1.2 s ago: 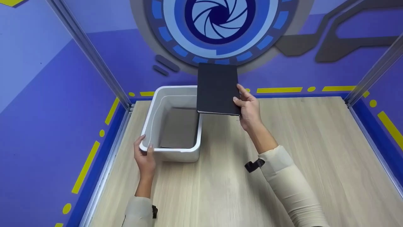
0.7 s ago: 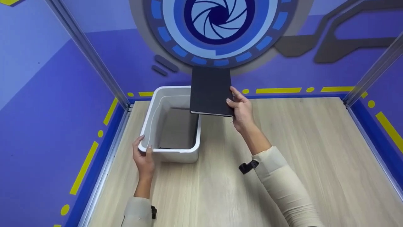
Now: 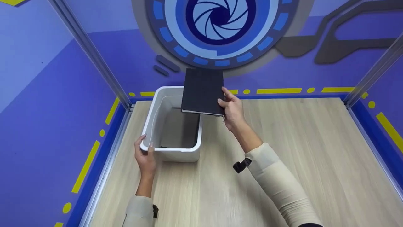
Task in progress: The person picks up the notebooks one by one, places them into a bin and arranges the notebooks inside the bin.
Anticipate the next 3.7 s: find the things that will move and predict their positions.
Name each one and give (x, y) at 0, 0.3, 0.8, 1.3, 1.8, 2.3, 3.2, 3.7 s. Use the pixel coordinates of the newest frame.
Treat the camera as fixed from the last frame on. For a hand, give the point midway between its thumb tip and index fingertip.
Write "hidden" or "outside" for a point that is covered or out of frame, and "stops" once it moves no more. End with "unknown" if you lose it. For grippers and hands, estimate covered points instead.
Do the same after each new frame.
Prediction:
black notebook: (203, 92) (197, 93) (185, 100) (179, 104) (174, 106) (176, 106) (174, 107) (180, 124)
right hand: (222, 95) (216, 97) (203, 101) (196, 104) (192, 106) (193, 107) (192, 107) (189, 112)

